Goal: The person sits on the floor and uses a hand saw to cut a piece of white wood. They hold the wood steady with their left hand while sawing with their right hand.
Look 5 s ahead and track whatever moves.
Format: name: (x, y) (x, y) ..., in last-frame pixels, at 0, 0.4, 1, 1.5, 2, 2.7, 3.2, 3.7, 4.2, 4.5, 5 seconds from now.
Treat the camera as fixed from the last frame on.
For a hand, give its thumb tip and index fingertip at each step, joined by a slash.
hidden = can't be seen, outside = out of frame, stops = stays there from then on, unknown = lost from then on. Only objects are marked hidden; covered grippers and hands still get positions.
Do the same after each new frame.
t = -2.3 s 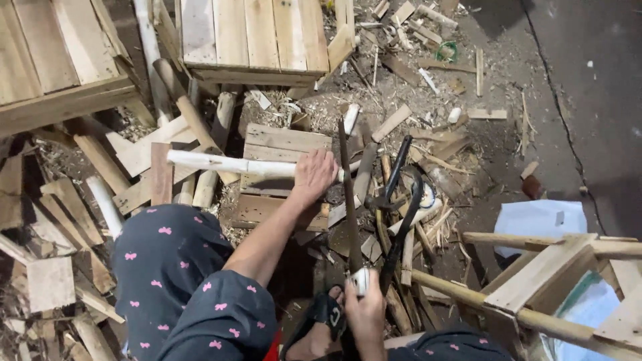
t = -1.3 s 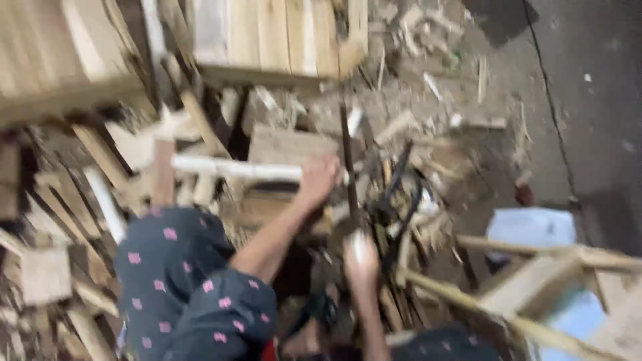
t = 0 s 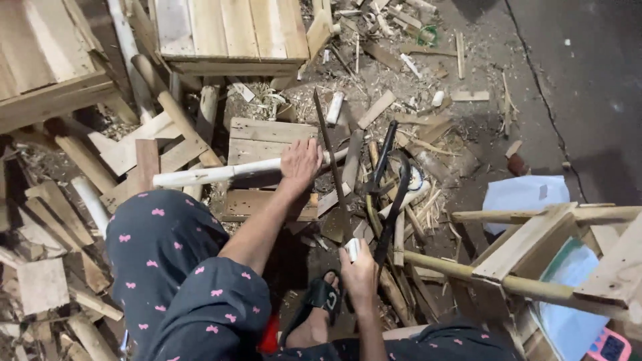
hand saw with white and black handle: (337, 183) (339, 217) (338, 211) (340, 207) (341, 208) (340, 210) (340, 204) (338, 202) (337, 198) (335, 176) (337, 160)
long white wooden pole: (243, 169) (242, 164) (240, 160) (243, 167) (245, 170) (241, 162) (243, 155) (243, 164) (241, 163) (245, 167) (241, 163)
left hand: (318, 145)/(310, 145) (319, 154)/(311, 154) (319, 153)/(311, 151) (322, 158)/(313, 157) (321, 158)/(314, 158) (315, 137)/(308, 147) (322, 163)/(308, 153) (320, 161)/(309, 152) (313, 152)/(308, 153) (314, 157)/(309, 154) (321, 163)/(314, 154)
right hand: (343, 252)/(352, 248) (336, 298)/(347, 288) (340, 295)/(350, 285) (341, 288)/(352, 279) (342, 288)/(349, 280) (340, 290)/(351, 281) (333, 286)/(339, 279) (334, 283)/(344, 271) (335, 272)/(340, 259) (335, 243)/(346, 232) (322, 237)/(334, 225)

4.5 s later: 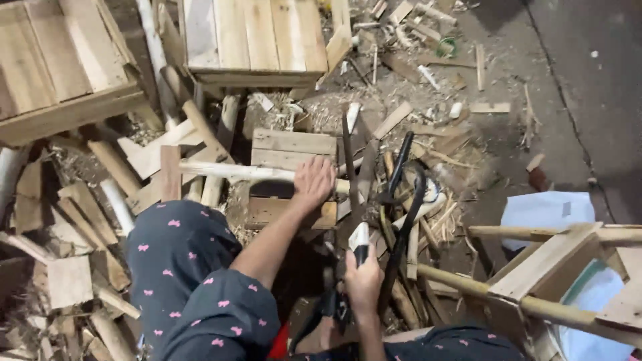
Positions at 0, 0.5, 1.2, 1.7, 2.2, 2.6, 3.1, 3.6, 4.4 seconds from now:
hand saw with white and black handle: (352, 188) (354, 171) (347, 157) (352, 182) (353, 170) (350, 179) (349, 162) (351, 181) (352, 183)
long white wooden pole: (264, 175) (260, 171) (255, 170) (259, 160) (260, 157) (260, 159) (261, 163) (264, 170) (264, 167)
left hand: (331, 167)/(327, 164) (338, 174)/(332, 165) (337, 157)/(324, 159) (342, 168)/(327, 165) (325, 167)/(333, 158) (332, 155)/(326, 153) (338, 153)/(332, 157) (340, 156)/(332, 159) (342, 162)/(332, 163)
right hand: (350, 255)/(362, 244) (336, 248)/(349, 236) (339, 227)/(354, 218) (346, 249)/(353, 246) (340, 241)/(346, 235) (345, 247)/(354, 237) (347, 224)/(359, 217) (352, 252)/(361, 245) (337, 269)/(348, 257)

